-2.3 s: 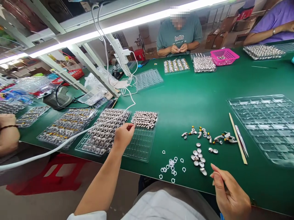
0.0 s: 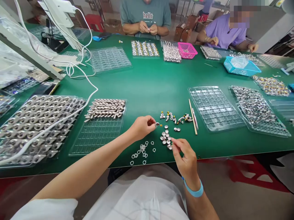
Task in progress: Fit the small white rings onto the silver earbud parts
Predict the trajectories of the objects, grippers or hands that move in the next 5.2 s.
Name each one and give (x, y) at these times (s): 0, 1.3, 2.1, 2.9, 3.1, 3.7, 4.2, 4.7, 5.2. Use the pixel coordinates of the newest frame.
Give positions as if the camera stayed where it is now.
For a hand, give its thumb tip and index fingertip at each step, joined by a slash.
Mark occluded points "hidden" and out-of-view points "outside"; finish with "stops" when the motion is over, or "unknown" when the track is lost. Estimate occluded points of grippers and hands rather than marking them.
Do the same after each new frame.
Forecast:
silver earbud body with yellow tab: (158, 124) (159, 151) (162, 155) (160, 164) (164, 163) (175, 162) (174, 156) (165, 158) (164, 156)
round silver earbud cap: (162, 138) (162, 138) (162, 138) (162, 138) (162, 138) (164, 137) (162, 141) (161, 148) (159, 149)
left hand: (155, 125)/(154, 126) (157, 153)/(158, 155) (156, 154)/(158, 159) (153, 156)/(154, 162) (140, 143)/(141, 146) (162, 140)/(161, 140) (158, 143)/(159, 144) (160, 150)/(161, 147) (160, 151)/(164, 147)
right hand: (175, 147)/(171, 140) (162, 155)/(160, 156) (164, 155)/(164, 160) (160, 164)/(161, 168) (164, 163)/(165, 167) (175, 161)/(177, 165) (176, 157)/(176, 160) (167, 160)/(164, 160) (166, 159)/(164, 159)

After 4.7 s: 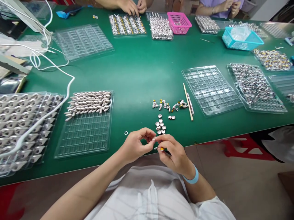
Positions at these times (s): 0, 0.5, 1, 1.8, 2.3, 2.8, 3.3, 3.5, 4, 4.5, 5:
silver earbud body with yellow tab: (159, 149) (158, 147) (159, 147) (156, 142) (156, 143) (156, 143) (155, 142) stops
left hand: (154, 141)/(155, 138) (154, 143)/(158, 138) (153, 144)/(155, 141) (153, 145)/(158, 140) (152, 146)/(158, 140) (152, 147)/(159, 142) (150, 148)/(159, 143) (150, 148)/(158, 143) (151, 145)/(154, 140) (154, 142)/(154, 141) (153, 143)/(153, 142)
right hand: (161, 150)/(158, 151) (160, 150)/(158, 150) (161, 148)/(160, 150) (157, 143)/(158, 145) (157, 143)/(159, 146) (155, 144)/(159, 145) (153, 145)/(157, 147) (153, 145)/(157, 147) (156, 145)/(157, 139) stops

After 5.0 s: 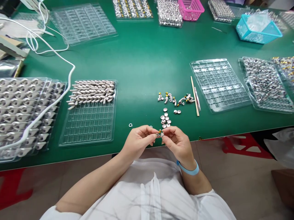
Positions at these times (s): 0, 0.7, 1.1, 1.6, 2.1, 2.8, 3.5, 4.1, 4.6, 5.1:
round silver earbud cap: (158, 136) hidden hidden (159, 137) (160, 136) (161, 137) (161, 138) (163, 145) (165, 146) hidden
left hand: (159, 136)/(158, 135) (159, 140)/(165, 138) (158, 142)/(164, 142) (161, 138)/(163, 135) (163, 137)/(163, 135) (161, 138)/(158, 138) (160, 138)/(163, 135) (162, 142)/(161, 138) (160, 144)/(162, 140) (160, 141)/(163, 136)
right hand: (164, 137)/(163, 132) (163, 140)/(162, 137) (162, 142)/(162, 139) (164, 140)/(162, 132) (166, 137)/(163, 134) (164, 139)/(161, 136) (167, 138)/(164, 136) stops

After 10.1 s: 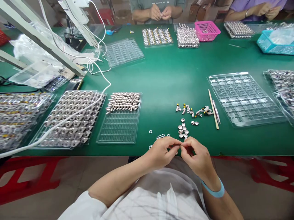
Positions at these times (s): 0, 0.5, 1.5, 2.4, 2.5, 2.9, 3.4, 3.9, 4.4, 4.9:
round silver earbud cap: hidden (172, 149) (182, 147) (183, 143) (182, 144) (182, 143) (183, 145) (180, 145) (180, 149) (180, 148)
left hand: (178, 147)/(185, 148) (177, 142)/(179, 143) (181, 143)/(184, 142) (179, 144)/(183, 142) (179, 144)/(183, 142) (179, 145)/(183, 142) (181, 146)/(181, 148) (182, 145)/(178, 149) stops
right hand: (183, 147)/(184, 150) (186, 147)/(184, 145) (184, 149)/(183, 144) (185, 143)/(184, 142) (185, 144)/(184, 142) (185, 144)/(184, 142) (185, 145)/(184, 143) (183, 150)/(179, 144) stops

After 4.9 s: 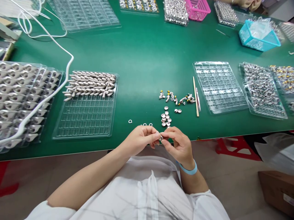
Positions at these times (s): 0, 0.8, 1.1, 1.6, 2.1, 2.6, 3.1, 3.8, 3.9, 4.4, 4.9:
left hand: (164, 136)/(160, 140) (164, 140)/(161, 135) (158, 139)/(165, 138) stops

